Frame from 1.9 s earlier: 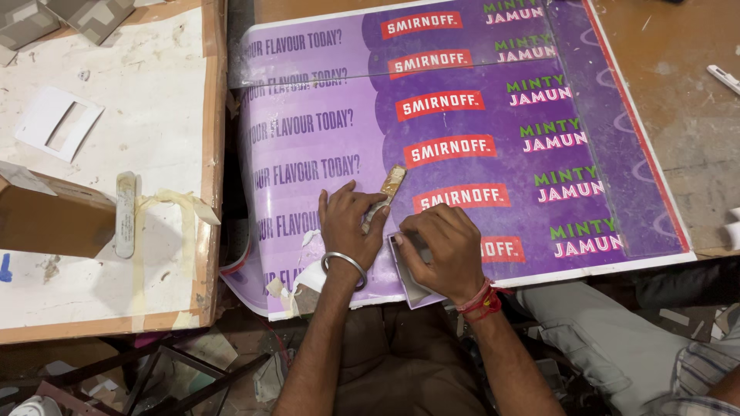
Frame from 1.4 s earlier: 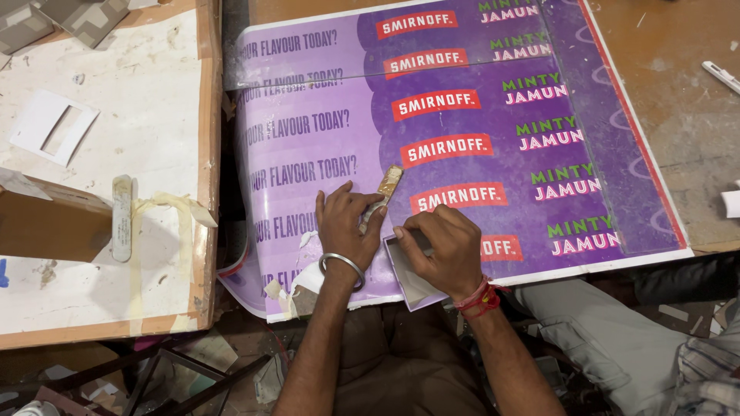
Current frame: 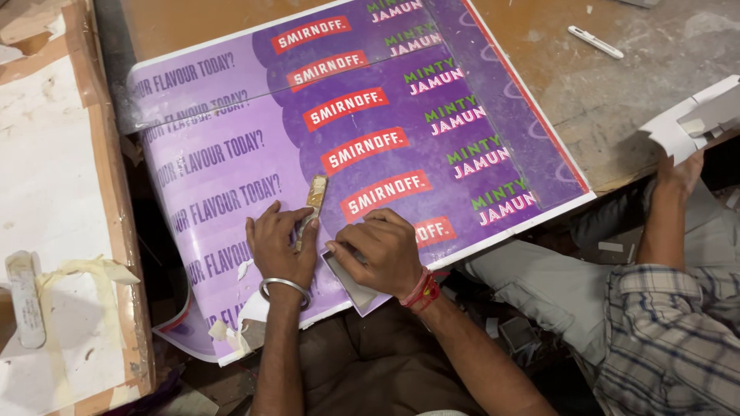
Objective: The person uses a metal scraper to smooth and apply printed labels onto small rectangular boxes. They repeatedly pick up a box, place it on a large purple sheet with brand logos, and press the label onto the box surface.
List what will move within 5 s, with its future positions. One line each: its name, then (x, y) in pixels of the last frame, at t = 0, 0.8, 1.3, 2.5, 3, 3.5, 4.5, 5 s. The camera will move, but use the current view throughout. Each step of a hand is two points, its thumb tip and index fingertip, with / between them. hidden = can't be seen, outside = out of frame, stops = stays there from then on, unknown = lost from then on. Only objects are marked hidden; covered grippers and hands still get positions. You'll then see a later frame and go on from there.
small purple box with grey inside: (361, 277) (362, 277) (361, 278) (361, 278) (360, 277) (357, 281) (410, 216) (410, 216)
right hand: (330, 243)/(344, 244) (330, 243)/(343, 242) (327, 244)/(340, 243) (328, 245)/(341, 244) (327, 246)/(340, 243) (327, 249)/(333, 249) (447, 197)/(469, 155) (695, 152)/outside

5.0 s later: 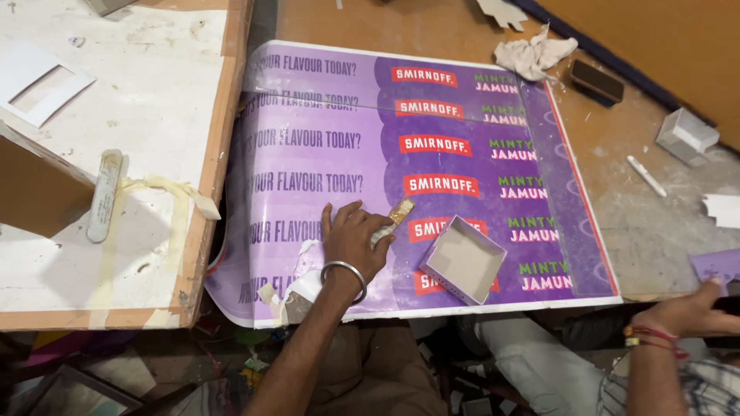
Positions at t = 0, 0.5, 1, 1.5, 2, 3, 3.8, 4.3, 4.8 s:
metal scraper with taped handle: (391, 222) (393, 219) (394, 222) (383, 207) (394, 231) (409, 260) hidden hidden hidden
small purple box with grey inside: (464, 260) (464, 260) (464, 260) (461, 256) (463, 244) (458, 244) (455, 247) stops
left hand: (391, 239)/(389, 225) (390, 234)/(389, 221) (396, 241)/(391, 224) (374, 243)/(384, 209) (388, 242)/(387, 231) (408, 263)/(427, 240) (422, 278)/(431, 255) (433, 290)/(445, 271) (434, 298)/(441, 284)
right hand: (707, 282)/outside (619, 272)/(603, 254) (533, 277)/(552, 257) (490, 243)/(496, 235) (467, 265)/(473, 254) (460, 270)/(469, 250) (459, 271)/(467, 248) (454, 265)/(466, 245) (446, 267)/(468, 248)

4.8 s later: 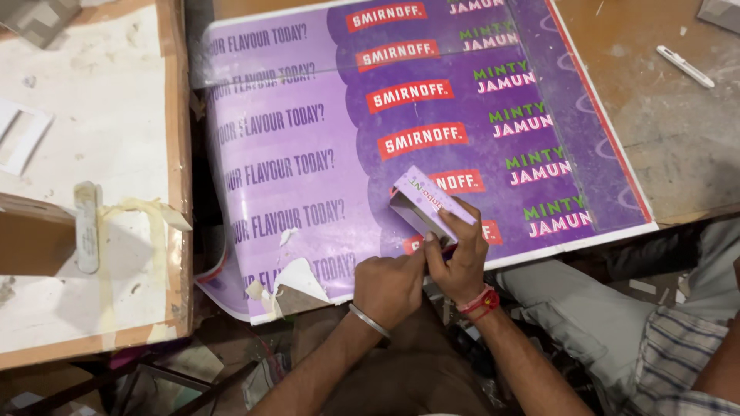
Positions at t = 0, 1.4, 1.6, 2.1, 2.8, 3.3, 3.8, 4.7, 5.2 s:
metal scraper with taped handle: hidden (372, 232) (372, 231) (374, 231) (384, 233) (376, 237) (381, 249) (406, 267) (408, 268)
small purple box with grey inside: (430, 208) (425, 192) (422, 195) (422, 200) (425, 90) hidden hidden hidden hidden
left hand: (420, 266)/(427, 250) (380, 243)/(365, 221) (381, 243)/(365, 221) (382, 243)/(367, 221) (392, 248)/(377, 227) (385, 250)/(368, 226) (389, 256)/(371, 232) (408, 276)/(399, 257) (409, 276)/(400, 256)
right hand: (430, 232)/(445, 209) (411, 226)/(413, 224) (409, 226)/(414, 227) (419, 242)/(413, 237) (408, 191)/(404, 157) (367, 243)/(356, 212) (364, 240)/(358, 217) (366, 242)/(362, 219) (369, 241)/(366, 216)

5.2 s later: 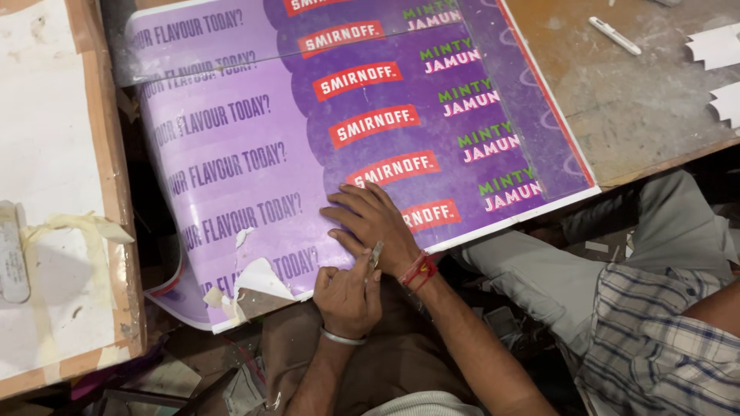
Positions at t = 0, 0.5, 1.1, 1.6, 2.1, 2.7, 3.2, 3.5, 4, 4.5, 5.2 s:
metal scraper with taped handle: (373, 259) (373, 261) (371, 261) (370, 262) (369, 262) (365, 268) (361, 268) (359, 272) (352, 273) (359, 278) (368, 279)
left hand: (376, 267)/(364, 248) (376, 268)/(365, 249) (374, 270)/(362, 251) (373, 270)/(361, 251) (370, 272)/(361, 253) (363, 281)/(355, 263) (362, 277)/(354, 262) (360, 276)/(353, 261) (356, 277)/(351, 268) (360, 277)/(355, 264) (369, 276)/(362, 264)

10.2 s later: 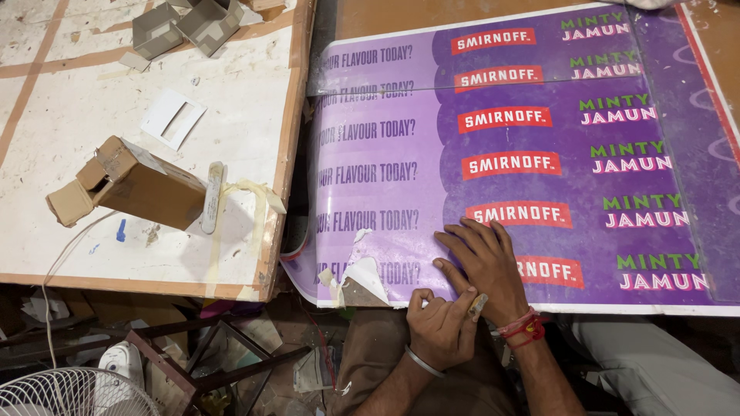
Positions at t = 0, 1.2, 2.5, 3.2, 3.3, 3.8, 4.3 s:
metal scraper with taped handle: (476, 307) (449, 325) hidden (442, 250) stops
left hand: (472, 309)/(472, 285) (467, 333)/(459, 304) (475, 336)/(495, 338) (460, 250)/(446, 234) stops
right hand: (436, 266)/(440, 234) (436, 264)/(442, 227) (436, 262)/(442, 229) (451, 268)/(448, 237) stops

